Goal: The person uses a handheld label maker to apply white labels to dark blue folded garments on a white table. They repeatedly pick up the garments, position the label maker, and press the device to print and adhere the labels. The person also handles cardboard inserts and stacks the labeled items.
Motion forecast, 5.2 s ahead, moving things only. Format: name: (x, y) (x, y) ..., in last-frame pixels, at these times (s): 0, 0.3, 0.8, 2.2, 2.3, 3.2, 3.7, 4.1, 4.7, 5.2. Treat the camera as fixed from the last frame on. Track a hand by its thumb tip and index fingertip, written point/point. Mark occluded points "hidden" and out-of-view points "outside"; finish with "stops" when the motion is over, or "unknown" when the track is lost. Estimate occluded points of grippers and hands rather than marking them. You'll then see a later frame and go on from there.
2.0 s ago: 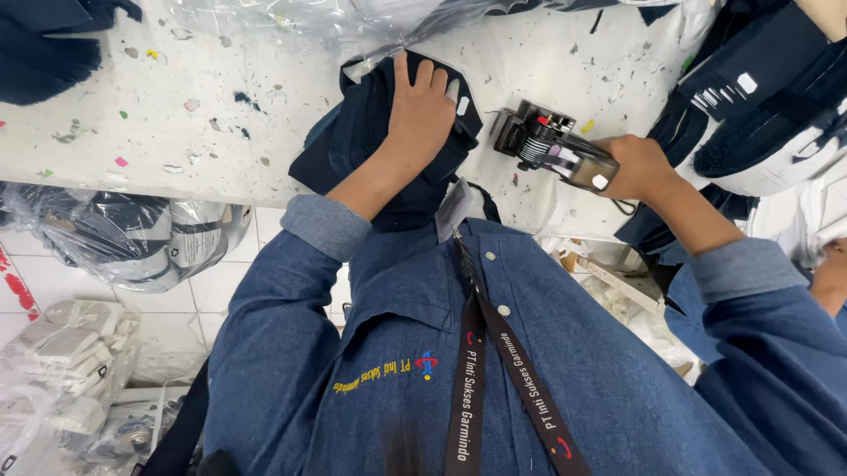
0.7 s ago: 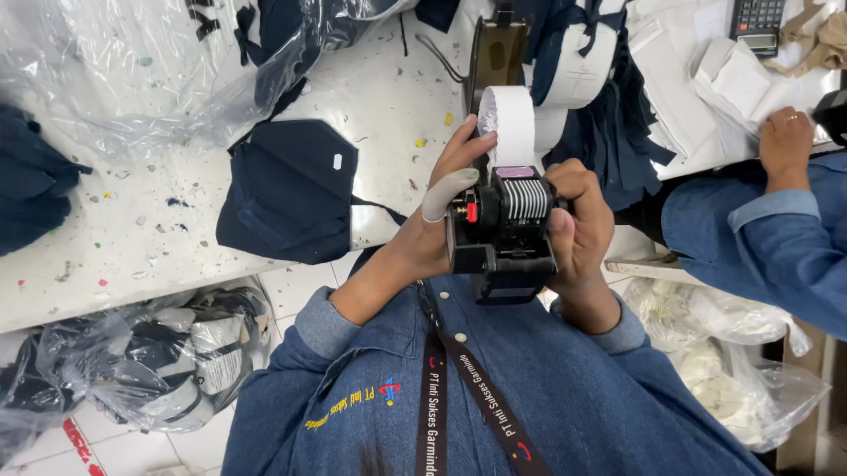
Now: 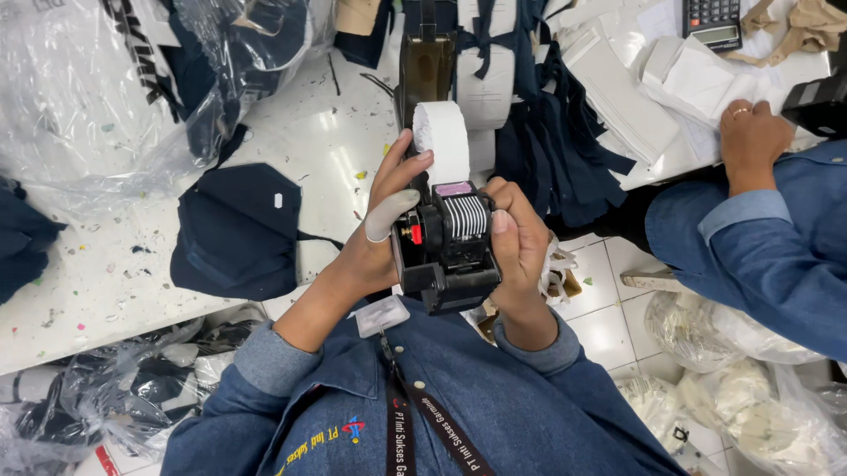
black handheld label gun: (446, 214) (507, 201) (541, 202) (350, 279) (353, 286) (361, 304) (363, 316) (323, 255) (312, 207) (325, 198)
left hand: (460, 260)/(423, 192) (524, 236)/(506, 168) (538, 242)/(533, 176) (345, 310)/(272, 294) (328, 311)/(289, 295) (371, 360)/(303, 307) (364, 370)/(295, 326) (309, 295)/(245, 250) (286, 242)/(220, 195) (307, 231)/(241, 174)
right hand: (503, 211)/(483, 235) (578, 192)/(556, 236) (616, 194)/(593, 230) (376, 297)/(375, 292) (373, 305)/(384, 315) (389, 344)/(388, 354) (401, 340)/(406, 353) (346, 252)/(363, 281) (337, 207)/(336, 210) (344, 208)/(342, 196)

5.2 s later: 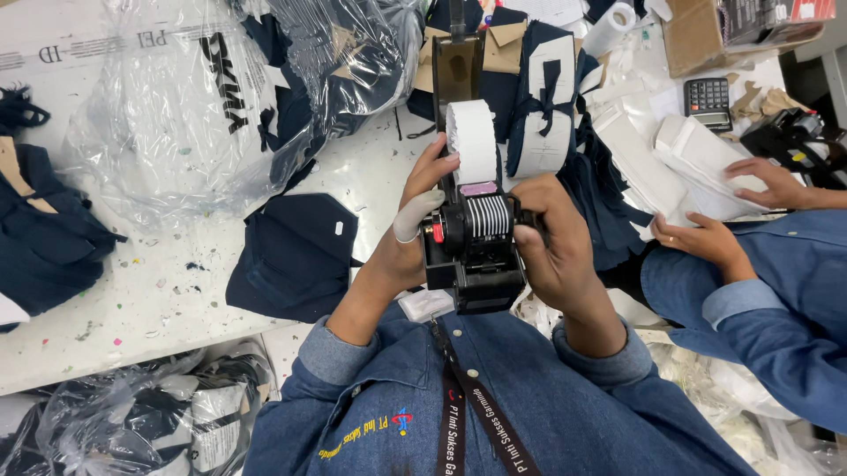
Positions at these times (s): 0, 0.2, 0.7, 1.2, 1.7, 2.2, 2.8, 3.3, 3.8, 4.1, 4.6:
black handheld label gun: (474, 218) (480, 220) (465, 253) (445, 196) stops
stack of wide navy fabric panels: (294, 255) (294, 255) (294, 255) (296, 262) (299, 258) (315, 256) (315, 256) (306, 257) (307, 248) (304, 252) (302, 265)
navy fabric tie strip: (357, 263) (357, 263) (357, 263) (357, 263) (357, 263) (344, 253) (341, 256) (297, 257) (273, 249) (256, 254) (247, 265)
left hand: (473, 241)/(446, 190) (488, 260)/(463, 191) (470, 315)/(442, 229) (278, 296)/(248, 294) (259, 265)/(221, 242) (223, 251)/(234, 228) (251, 271)/(248, 265) (299, 262)/(299, 261) (280, 275)/(249, 237) (247, 266)/(245, 270) (249, 268)/(255, 258)
right hand: (521, 222)/(503, 215) (542, 236)/(510, 222) (511, 271)/(526, 260) (453, 229)/(478, 234) (307, 269)/(336, 244) (354, 266)/(356, 246) (345, 254)/(335, 265) (288, 258)/(296, 270) (272, 239)/(273, 265) (265, 226)/(266, 247) (262, 283)/(257, 279)

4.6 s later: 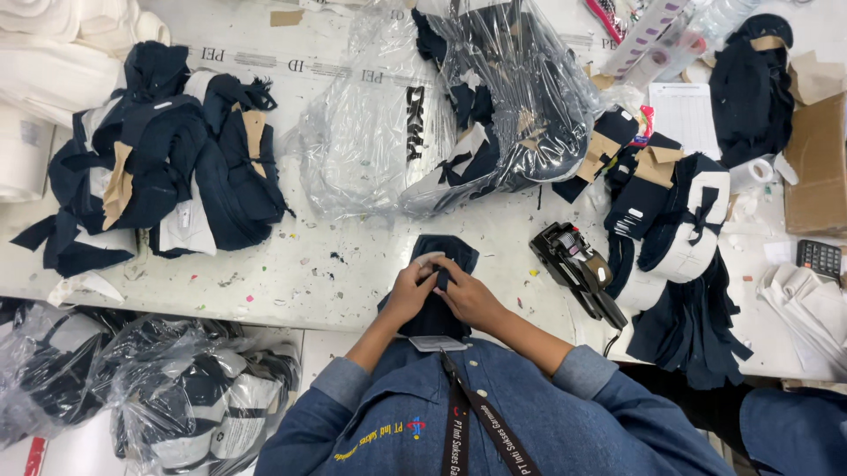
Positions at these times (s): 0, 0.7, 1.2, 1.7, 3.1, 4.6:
stack of wide navy fabric panels: (439, 287) (440, 283) (428, 289) (418, 286) (272, 158) hidden
navy fabric tie strip: (438, 270) (440, 277) (419, 274) (422, 278) (258, 144) hidden
left hand: (441, 272)/(444, 266) (400, 249)/(414, 263) (410, 271)/(408, 281) (416, 279)/(410, 283) (277, 162)/(245, 125) (367, 171)/(354, 166)
right hand: (439, 289)/(433, 284) (491, 262)/(489, 277) (426, 249)/(412, 271) (422, 273)/(420, 289) (369, 197)/(347, 187) (397, 240)/(395, 223)

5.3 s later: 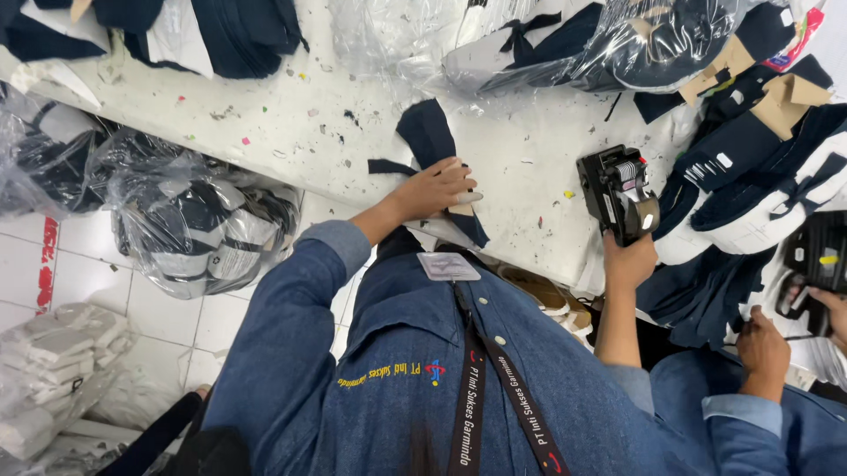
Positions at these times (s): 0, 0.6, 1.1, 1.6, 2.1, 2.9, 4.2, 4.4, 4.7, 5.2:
black handheld label gun: (619, 197) (540, 225) (543, 225) (571, 166) (570, 166) (569, 185) (536, 217) (501, 224) (519, 238) (510, 235)
navy fabric bundle with cardboard insert: (443, 172) (443, 161) (433, 148) outside outside hidden hidden hidden hidden hidden
small narrow navy fabric bundle: outside outside outside outside outside (456, 196) (458, 201) (451, 199) stops
left hand: (453, 200)/(455, 198) (451, 181)/(456, 186) (421, 148)/(439, 144) outside outside (437, 193)/(426, 179) (444, 212)/(439, 212) (442, 220)/(437, 213) (467, 175)/(463, 177) (455, 205)/(456, 195)
right hand: (611, 235)/(633, 234) (537, 267)/(542, 258) (546, 267)/(563, 271) (550, 197)/(560, 191) (546, 193)/(565, 193) (551, 209)/(603, 196) (527, 247)/(535, 252) (500, 265)/(510, 255) (511, 269)/(527, 286) (501, 257)/(511, 261)

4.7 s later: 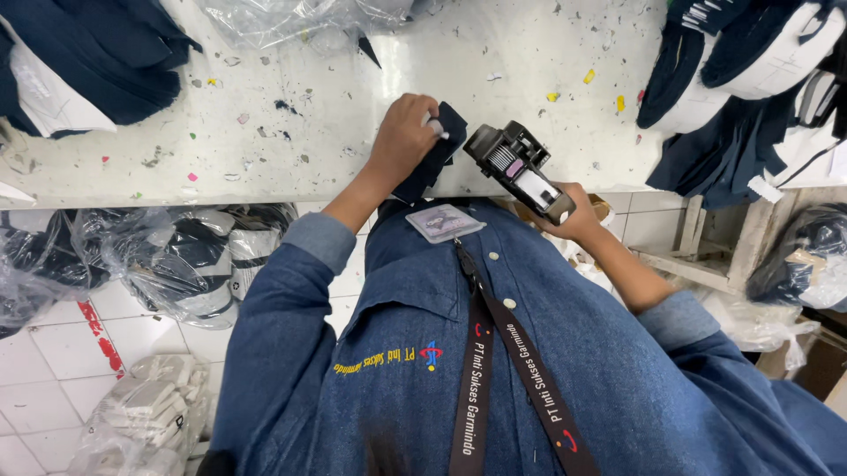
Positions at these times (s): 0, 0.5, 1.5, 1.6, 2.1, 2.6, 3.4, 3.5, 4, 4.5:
black handheld label gun: (519, 171) (508, 166) (493, 171) (496, 176) (505, 184) (493, 177) (517, 201) (508, 193) (532, 199) (543, 167)
small narrow navy fabric bundle: (431, 151) (430, 149) (415, 161) (416, 159) (421, 161) (429, 162) (440, 162) (442, 161) (440, 165) (436, 166)
left hand: (437, 120)/(433, 124) (436, 162)/(433, 149) (439, 136)/(432, 136) (439, 134)/(430, 133) (422, 150)/(420, 153) (419, 139)/(421, 152) (432, 138)/(428, 154) (428, 148)/(436, 160) (428, 148)/(430, 158) (436, 154)/(426, 153)
right hand: (521, 208)/(544, 218) (506, 195)/(518, 195) (499, 205)/(506, 197) (521, 223)/(527, 206) (513, 228)/(518, 207) (512, 213)/(520, 216) (524, 236)/(535, 226) (508, 218)/(510, 201) (526, 228)/(530, 212) (540, 206)/(556, 192)

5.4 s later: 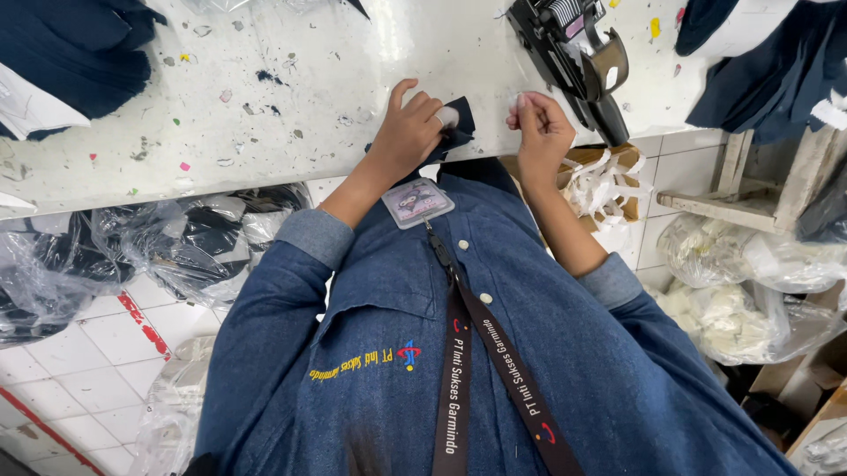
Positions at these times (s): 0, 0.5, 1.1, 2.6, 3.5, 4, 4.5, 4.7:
black handheld label gun: (572, 53) (572, 53) (572, 53) (572, 53) (566, 28) (571, 28) (559, 30) (558, 25)
small narrow navy fabric bundle: (443, 132) (431, 134) (421, 116) (376, 29) (399, 37) (412, 42) (388, 47) (390, 34)
left hand: (436, 119)/(428, 134) (401, 151)/(391, 147) (430, 126)/(393, 123) (381, 51)/(356, 22) (384, 35)/(380, 12) (392, 37)/(393, 38) (377, 41)/(357, 62) (377, 62)/(361, 77)
right hand: (522, 99)/(519, 98) (438, 157)/(443, 129) (424, 113)/(451, 93) outside (600, 67)/(609, 44) (569, 74)/(640, 0) (542, 96)/(559, 78) (545, 98)/(552, 102)

